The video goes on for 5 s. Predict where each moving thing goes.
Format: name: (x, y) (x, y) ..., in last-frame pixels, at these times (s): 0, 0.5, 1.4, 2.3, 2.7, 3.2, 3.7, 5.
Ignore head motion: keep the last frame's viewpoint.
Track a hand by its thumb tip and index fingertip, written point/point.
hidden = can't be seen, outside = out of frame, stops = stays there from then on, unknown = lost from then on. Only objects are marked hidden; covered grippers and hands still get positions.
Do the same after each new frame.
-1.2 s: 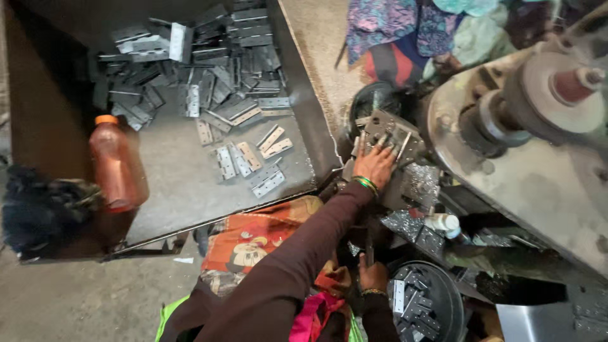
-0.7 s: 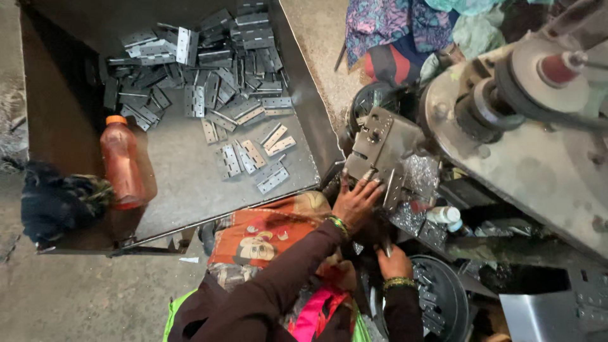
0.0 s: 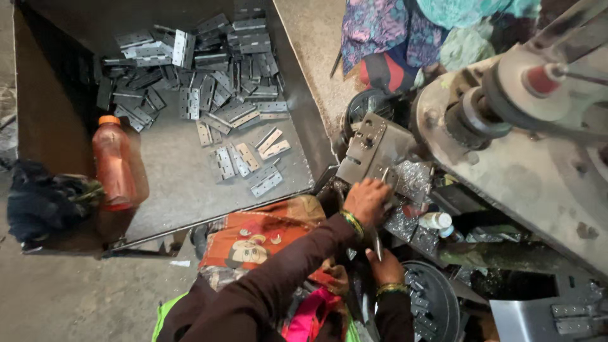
steel butt hinge: (372, 184) (365, 172) (361, 171) (371, 154) (372, 153) (374, 149) (374, 151) hidden
metal drill press lever: (377, 245) (368, 254) (373, 249) (369, 252) (378, 247) (377, 247) (367, 252) (384, 246)
left hand: (388, 205)/(389, 187) (380, 196)/(382, 169) (368, 195)/(376, 174) (379, 175)/(384, 161) (380, 176)/(384, 162) (384, 169)/(387, 161) (380, 170)/(385, 159) (269, 195)/(263, 176)
right hand: (368, 251)/(376, 253) (362, 254)/(375, 268) (363, 254)/(371, 263) (358, 256)/(371, 269) (369, 253)/(379, 259) (369, 253)/(378, 255) (354, 255)/(365, 265) (370, 253)/(380, 258)

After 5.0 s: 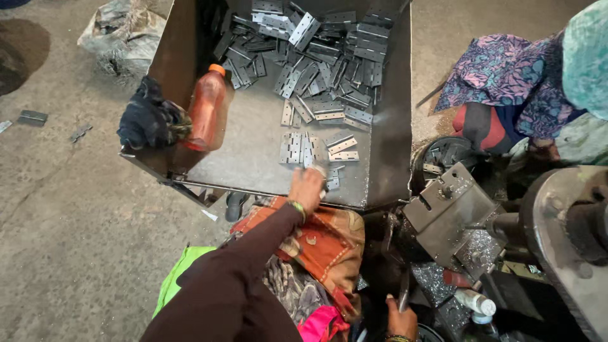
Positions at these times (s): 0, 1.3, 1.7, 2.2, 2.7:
steel butt hinge: (320, 182) (396, 216) (422, 232) (422, 219) (418, 224)
metal drill press lever: (404, 294) (438, 312) (438, 312) (401, 295) (401, 296)
left hand: (316, 193)/(319, 173) (366, 213)/(383, 194) (412, 251)/(437, 243) (421, 244)/(435, 226) (417, 252)/(428, 236)
right hand: (387, 294)/(392, 303) outside (423, 302)/(442, 295) (393, 294)/(392, 304) (395, 297)/(394, 309)

